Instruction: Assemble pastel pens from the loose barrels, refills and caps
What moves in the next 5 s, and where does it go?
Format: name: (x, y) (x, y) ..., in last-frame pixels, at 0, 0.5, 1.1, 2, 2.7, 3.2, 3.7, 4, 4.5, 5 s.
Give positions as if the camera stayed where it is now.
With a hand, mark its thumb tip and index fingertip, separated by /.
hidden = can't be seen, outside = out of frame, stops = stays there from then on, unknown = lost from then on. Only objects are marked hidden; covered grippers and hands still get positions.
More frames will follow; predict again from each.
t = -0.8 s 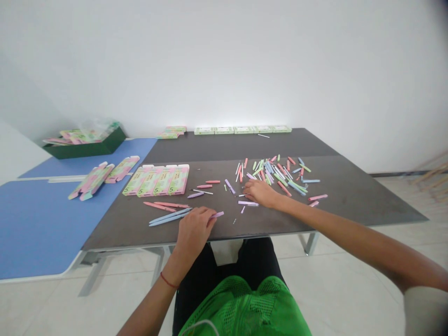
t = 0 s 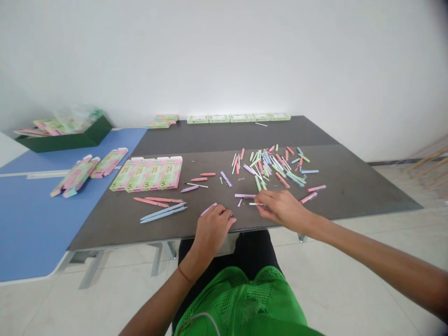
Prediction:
white pen refill: (256, 204) (259, 209) (258, 212) (239, 186) (242, 183) (242, 183) (235, 187) (248, 182) (264, 197) (279, 203)
small metal spring: (232, 217) (232, 217) (232, 217) (232, 217) (232, 217) (232, 217) (232, 217) (232, 217) (232, 217) (242, 219)
left hand: (231, 219)/(230, 218) (227, 216)/(228, 221) (247, 227)/(245, 223) (237, 217)/(236, 219) (230, 221)/(232, 230) (237, 221)/(236, 220) (232, 215)/(233, 217) (231, 218)/(232, 219) (239, 212)/(236, 213) (247, 213)/(246, 215)
right hand: (260, 205)/(258, 208) (263, 211)/(260, 215) (252, 208)/(254, 210) (241, 182)/(240, 188) (261, 215)/(269, 222) (249, 193)/(246, 195) (237, 188)/(239, 189) (248, 186)/(247, 188) (266, 198)/(267, 201) (279, 205)/(280, 207)

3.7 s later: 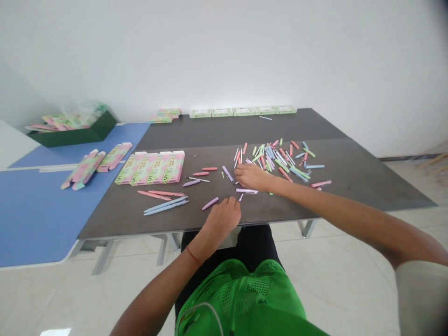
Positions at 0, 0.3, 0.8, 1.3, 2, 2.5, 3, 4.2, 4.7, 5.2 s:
white pen refill: (237, 182) (250, 177) (265, 192) (281, 198) (278, 216) (272, 220) (267, 220) (260, 222) (250, 226) (251, 214)
small metal spring: (235, 212) (235, 212) (235, 212) (245, 213) (259, 215) (262, 219) (263, 219) (252, 220) (250, 217) (247, 214)
left hand: (233, 209)/(235, 211) (232, 212)/(233, 213) (240, 207)/(237, 208) (249, 207)/(247, 210) (249, 217)/(251, 219) (252, 220)/(252, 220) (253, 223)/(256, 223) (247, 223)/(248, 219) (247, 230)/(246, 224) (208, 206)/(210, 204)
right hand: (239, 182)/(241, 184) (250, 180)/(248, 183) (267, 193)/(268, 196) (280, 200)/(281, 202) (282, 220)/(277, 224) (280, 225)/(273, 230) (275, 224)/(270, 229) (252, 225)/(246, 222) (246, 230)/(244, 232) (248, 218)/(246, 219)

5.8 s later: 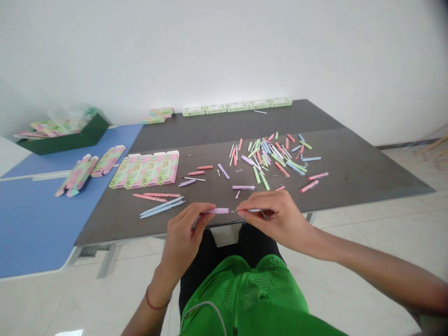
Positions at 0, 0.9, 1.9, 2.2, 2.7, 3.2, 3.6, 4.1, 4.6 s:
purple tapered pen barrel: (218, 211) (219, 215) (201, 213) (201, 213) (197, 212) stops
white pen refill: (249, 211) (233, 213) (214, 209) (214, 210) (216, 209) stops
purple upper pen barrel: (244, 188) (244, 188) (239, 188) (239, 187) (263, 181) (249, 198) stops
small purple pen plunger: (237, 194) (237, 194) (237, 194) (237, 194) (238, 193) (225, 185) (222, 189) (221, 200) (222, 203)
short metal spring: (239, 170) (239, 170) (239, 170) (239, 170) (239, 170) (239, 170) (236, 179) (229, 198) (225, 201)
left hand: (211, 214)/(216, 210) (218, 218)/(222, 215) (198, 212)/(202, 211) (201, 209)/(205, 201) (237, 198)/(236, 201) (220, 189)/(222, 191) (218, 190)/(223, 188) (216, 205)/(221, 202) (218, 210)/(224, 205)
right hand: (241, 213)/(237, 218) (233, 214)/(233, 206) (245, 185)/(241, 184) (243, 186)/(243, 189) (265, 182)/(262, 182) (250, 196)/(252, 198) (240, 170)/(240, 174) (234, 196)/(229, 200) (229, 201)/(224, 206)

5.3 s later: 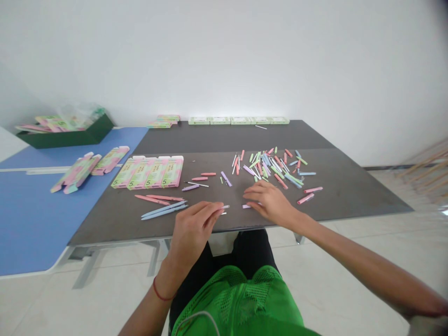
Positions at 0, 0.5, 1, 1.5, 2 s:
purple upper pen barrel: (249, 206) (255, 209) (252, 218) stops
small purple pen plunger: (225, 207) (233, 212) (247, 221) (246, 220) hidden
left hand: (223, 212)/(226, 208) (228, 223)/(233, 216) (241, 233)/(248, 225) (240, 224)/(245, 220) (245, 224)/(246, 218)
right hand: (246, 205)/(241, 201) (252, 214)/(250, 211) (251, 220)/(248, 217) (251, 219)/(245, 217) (248, 222)/(244, 216)

